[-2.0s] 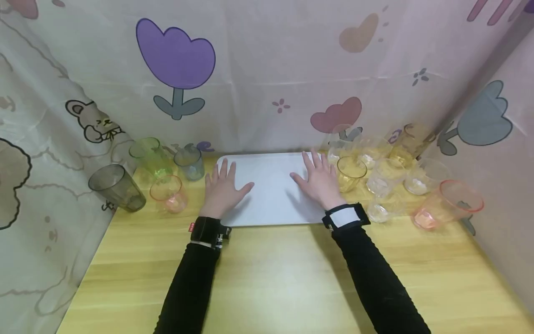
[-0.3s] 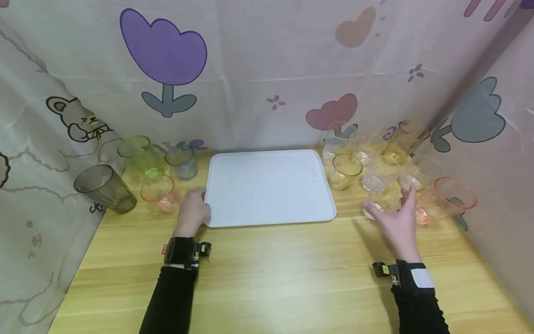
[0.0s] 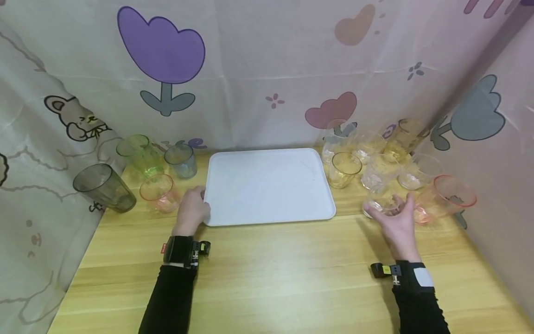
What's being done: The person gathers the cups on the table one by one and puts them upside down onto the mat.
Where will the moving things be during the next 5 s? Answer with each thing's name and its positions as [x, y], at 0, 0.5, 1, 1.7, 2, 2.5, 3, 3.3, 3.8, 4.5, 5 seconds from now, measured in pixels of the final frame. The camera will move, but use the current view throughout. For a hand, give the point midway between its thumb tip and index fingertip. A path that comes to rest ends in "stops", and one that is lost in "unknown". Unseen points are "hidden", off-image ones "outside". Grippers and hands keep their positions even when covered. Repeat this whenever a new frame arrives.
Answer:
small clear glass: [376, 205] [377, 206] [374, 195] [330, 170] [307, 170] [274, 178] [264, 185] [261, 183] [250, 174] [223, 160] [220, 150]
left hand: [204, 197] [203, 198] [204, 198] [211, 194] [221, 187] [262, 188] [268, 191] [264, 190] [250, 179] [224, 156] [222, 142]
right hand: [396, 198] [390, 200] [390, 190] [348, 165] [322, 167] [286, 175] [278, 184] [278, 184] [313, 180] [336, 195] [337, 197]

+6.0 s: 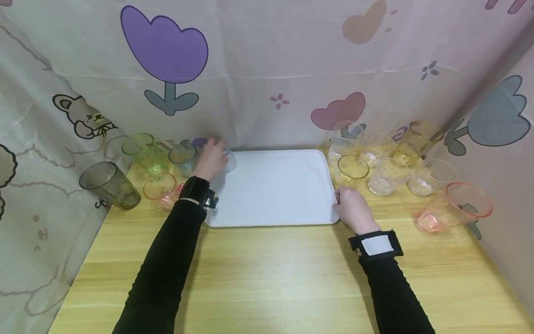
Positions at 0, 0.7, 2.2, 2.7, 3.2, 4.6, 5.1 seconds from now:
small yellow glass: [351, 172] [351, 172] [351, 172] [351, 172] [351, 172] [345, 163] [311, 173]
left hand: [229, 149] [231, 151] [294, 205] [296, 221] [296, 225] [297, 218] [288, 191]
right hand: [343, 202] [339, 204] [361, 166] [363, 170] [363, 173] [357, 167] [328, 174]

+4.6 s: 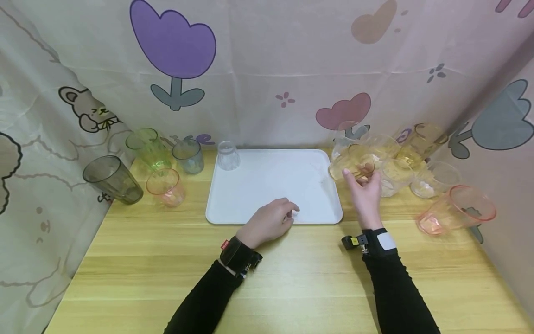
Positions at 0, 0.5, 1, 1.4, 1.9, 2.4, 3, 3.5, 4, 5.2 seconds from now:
small yellow glass: [350, 163] [315, 172] [291, 184] [289, 183] [265, 163] [232, 154] [219, 162] [224, 172] stops
left hand: [300, 217] [292, 190] [293, 190] [290, 190] [263, 168] [230, 155] [222, 156] [226, 166] [228, 167] [253, 163]
right hand: [362, 167] [332, 174] [308, 185] [306, 185] [332, 175] [342, 192] [344, 196] [344, 196] [345, 196] [356, 171]

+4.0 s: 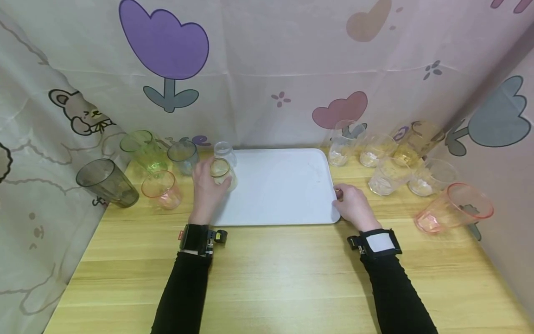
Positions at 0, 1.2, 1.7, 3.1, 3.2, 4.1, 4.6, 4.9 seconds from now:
clear faceted tumbler: [387, 177] [387, 177] [387, 177] [388, 177] [388, 176] [376, 166] [346, 163] [323, 168]
left hand: [224, 168] [249, 164] [291, 198] [300, 227] [300, 227] [300, 227] [300, 221] [300, 202]
right hand: [342, 196] [353, 170] [387, 163] [401, 175] [402, 175] [394, 166] [364, 164] [340, 168]

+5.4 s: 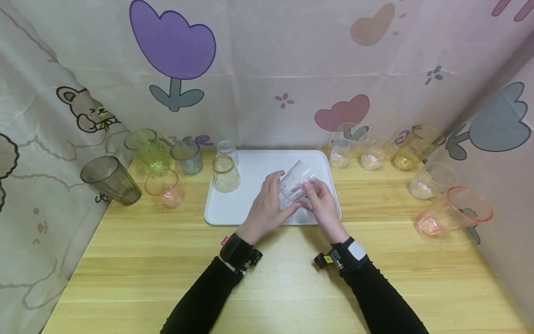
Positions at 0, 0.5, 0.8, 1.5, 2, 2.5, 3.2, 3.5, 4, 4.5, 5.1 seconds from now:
clear faceted tumbler: [297, 181] [289, 186] [289, 184] [272, 171] [253, 171] [236, 176] [225, 196] [222, 200] stops
left hand: [296, 189] [293, 190] [292, 188] [272, 173] [256, 173] [237, 173] [232, 187] [228, 190] [228, 195] [231, 195] [261, 180]
right hand: [312, 182] [304, 186] [304, 185] [330, 180] [341, 190] [343, 195] stops

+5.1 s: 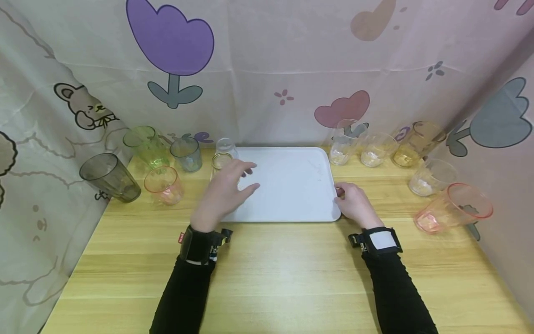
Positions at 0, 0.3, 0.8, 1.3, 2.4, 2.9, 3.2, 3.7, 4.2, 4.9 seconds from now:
tall clear glass: [344, 142] [344, 142] [344, 142] [344, 142] [343, 142] [344, 141] [341, 140] [320, 153] [297, 167] [295, 168]
left hand: [260, 178] [284, 198] [287, 222] [287, 223] [287, 223] [287, 223] [286, 224] [292, 205] [285, 183] [288, 177]
right hand: [342, 193] [341, 192] [342, 182] [361, 161] [354, 138] [358, 138] [356, 139] [339, 152] [314, 161] [307, 167]

